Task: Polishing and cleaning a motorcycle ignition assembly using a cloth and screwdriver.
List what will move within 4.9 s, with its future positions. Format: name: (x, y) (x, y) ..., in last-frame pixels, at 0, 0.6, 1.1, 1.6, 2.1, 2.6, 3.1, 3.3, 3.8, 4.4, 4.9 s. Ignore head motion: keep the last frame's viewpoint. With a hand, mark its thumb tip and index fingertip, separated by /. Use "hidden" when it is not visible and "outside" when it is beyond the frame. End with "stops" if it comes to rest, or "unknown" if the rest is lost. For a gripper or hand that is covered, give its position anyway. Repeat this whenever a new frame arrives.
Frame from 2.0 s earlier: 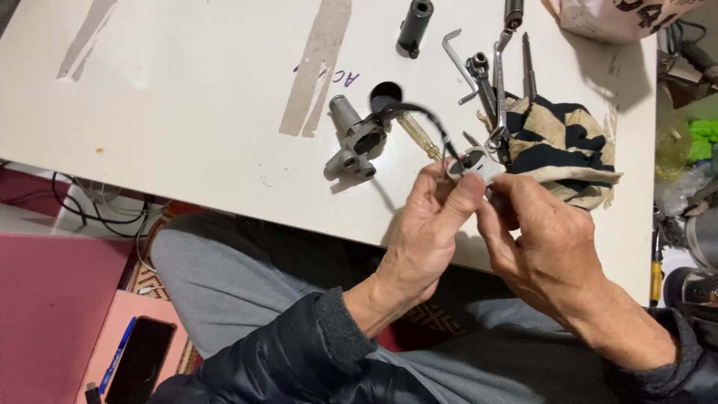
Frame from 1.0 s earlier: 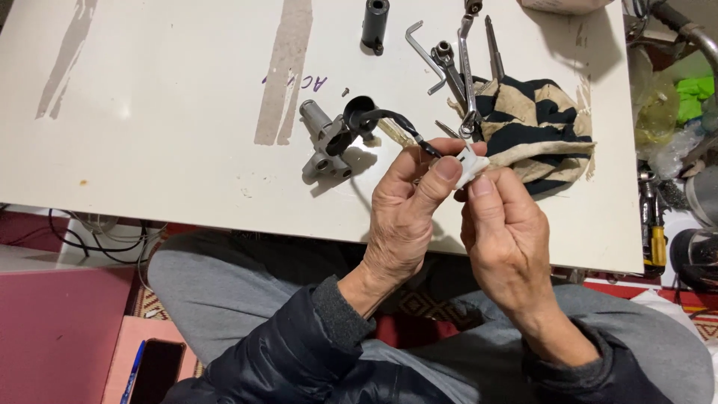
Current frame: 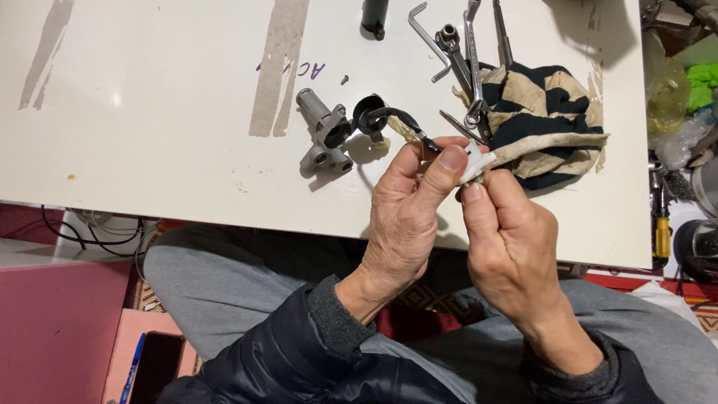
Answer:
white ignition switch with shaft and black cable: (472, 163) (471, 159) (480, 171) (485, 165) (483, 160) (485, 154) (482, 148) (487, 147) (485, 147) (490, 149) (498, 148)
left hand: (456, 164)/(467, 146) (453, 161)/(464, 140) (459, 168)/(480, 147) (470, 166)/(482, 146) (462, 152)/(485, 149) (467, 156)/(489, 130) (464, 153)/(487, 126) (464, 159)/(485, 117) (466, 147)/(487, 125) (478, 151)/(479, 143) (493, 160)/(479, 136)
right hand: (470, 192)/(457, 190) (474, 183)/(474, 174) (494, 196)/(468, 213) (481, 192)/(463, 206) (484, 192)/(462, 206) (497, 177)/(460, 188) (503, 180)/(465, 181) (486, 192)/(467, 172) (481, 186)/(495, 168) (484, 175)/(492, 175) (486, 183)/(484, 182)

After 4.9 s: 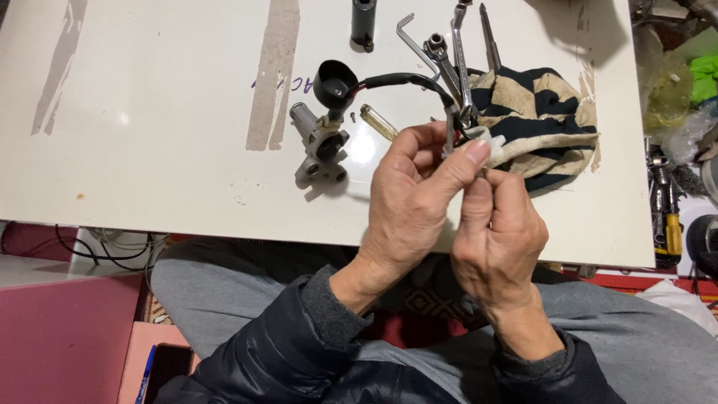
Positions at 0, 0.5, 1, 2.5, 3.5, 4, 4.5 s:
white ignition switch with shaft and black cable: (482, 146) (488, 161) (497, 161) (482, 164) (491, 172) (481, 180) (479, 201)
left hand: (474, 158)/(464, 136) (469, 154)/(489, 128) (481, 160)/(496, 128) (467, 154)/(479, 153) (470, 166)/(483, 152) (500, 205)/(499, 158) (475, 220)/(513, 164)
right hand: (475, 182)/(474, 180) (486, 193)/(473, 199) (490, 192)/(477, 208) (462, 194)/(449, 209) (485, 195)/(467, 195) (483, 212)/(463, 211) (495, 227)/(467, 240)

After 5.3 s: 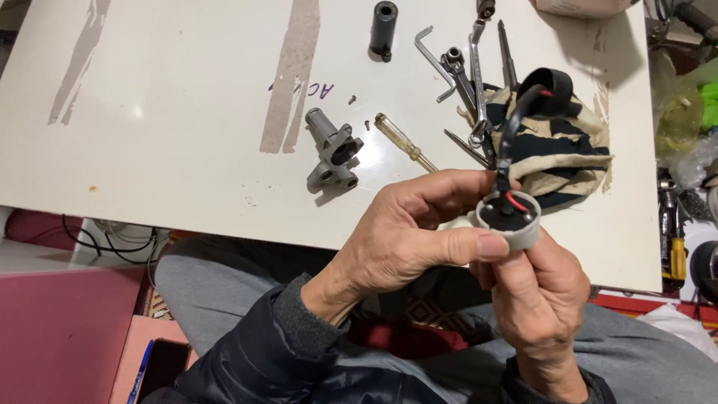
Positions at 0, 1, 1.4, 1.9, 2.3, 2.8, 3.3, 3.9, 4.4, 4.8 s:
white ignition switch with shaft and black cable: (508, 220) (498, 215) (513, 225) (523, 232) (522, 227) (530, 227) (527, 205) (524, 201) (516, 196) (512, 192)
left hand: (491, 250)/(510, 190) (503, 254)/(506, 174) (507, 256)/(525, 192) (515, 265)/(547, 197) (527, 269)/(538, 193) (537, 268)/(532, 219) (517, 239)/(526, 194) (518, 228)/(536, 182) (513, 224)/(526, 179) (504, 215)/(518, 175)
right hand: (504, 245)/(480, 227) (501, 250)/(478, 247) (514, 260)/(498, 279) (530, 258)/(503, 278) (539, 238)/(506, 253) (541, 235)/(507, 240) (536, 229)/(488, 225) (535, 230)/(515, 230) (516, 229)/(494, 232) (520, 224)/(496, 232)

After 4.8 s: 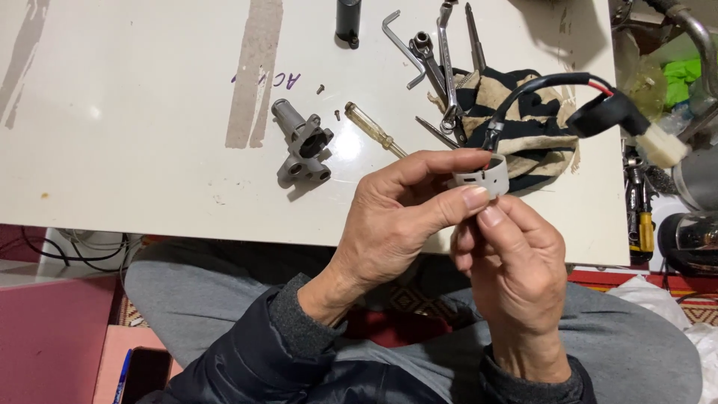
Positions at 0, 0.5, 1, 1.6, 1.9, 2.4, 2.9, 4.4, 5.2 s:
white ignition switch with shaft and black cable: (482, 178) (482, 176) (491, 185) (502, 201) (505, 203) (488, 185) (502, 215) (462, 164) (464, 175)
left hand: (475, 202)/(487, 161) (479, 202)/(489, 159) (476, 208)/(490, 165) (483, 222)/(498, 183) (479, 227)/(494, 183) (489, 213)/(494, 178) (477, 229)/(494, 190) (463, 181)/(460, 154) (460, 190)/(462, 163)
right hand: (492, 210)/(469, 220) (484, 210)/(461, 215) (500, 212)/(474, 202) (508, 228)/(478, 228) (511, 231)/(485, 249) (488, 216)/(466, 242) (508, 248)/(480, 265) (463, 214)/(478, 187) (475, 209)/(471, 201)

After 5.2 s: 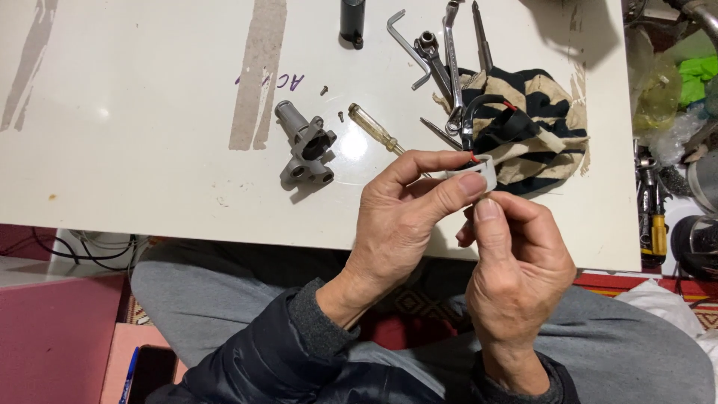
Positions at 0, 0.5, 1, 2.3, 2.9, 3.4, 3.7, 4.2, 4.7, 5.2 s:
white ignition switch with shaft and black cable: (473, 175) (468, 171) (469, 174) (454, 167) (437, 159) (447, 191) (459, 177) (459, 182) (458, 192) (460, 183)
left hand: (469, 190)/(471, 162) (467, 191)/(463, 160) (460, 189)/(462, 162) (438, 179)/(448, 148) (431, 173)/(431, 130) (443, 213)/(439, 142) (413, 162)/(436, 158) (404, 183)/(434, 169) (374, 174)/(366, 142) (320, 185)/(288, 130)
right hand: (485, 209)/(481, 201) (471, 210)/(486, 190) (472, 210)/(481, 197) (457, 224)/(463, 196) (459, 222)/(462, 188) (468, 219)/(441, 162) (471, 203)/(451, 157) (478, 191)/(452, 169) (480, 192)/(452, 180) (481, 186)/(457, 170)

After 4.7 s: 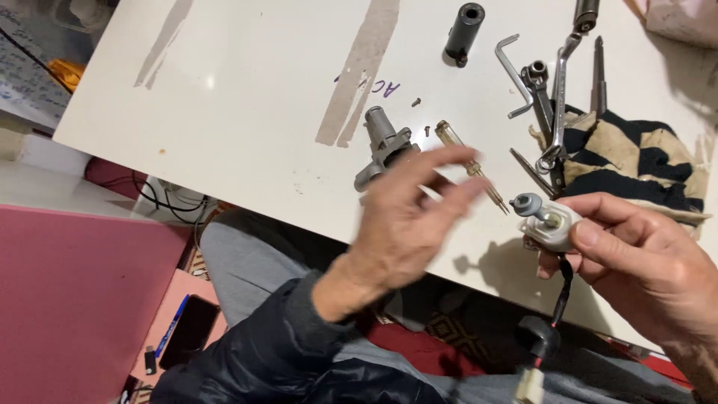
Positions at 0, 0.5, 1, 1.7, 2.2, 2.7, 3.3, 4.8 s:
white ignition switch with shaft and black cable: (551, 226) (557, 218) (543, 213) (537, 214) (528, 216) (507, 222) (498, 225) (499, 226)
gray metal ignition lock housing: (387, 147) (393, 150) (411, 158) (452, 197) (454, 208) (456, 210) (462, 212) (471, 210)
left hand: (480, 193)/(477, 159) (406, 187)/(386, 125) (429, 185)/(417, 126) (438, 197)/(463, 159) (439, 192)/(463, 163) (440, 197)/(464, 166) (461, 215)/(480, 179) (472, 229)/(479, 180)
right hand: (580, 233)/(546, 211) (585, 227)/(556, 202) (569, 216)/(543, 203) (554, 239)/(542, 199) (531, 250)/(539, 204) (506, 256)/(524, 212) (495, 255)/(516, 220) (510, 257)/(515, 220)

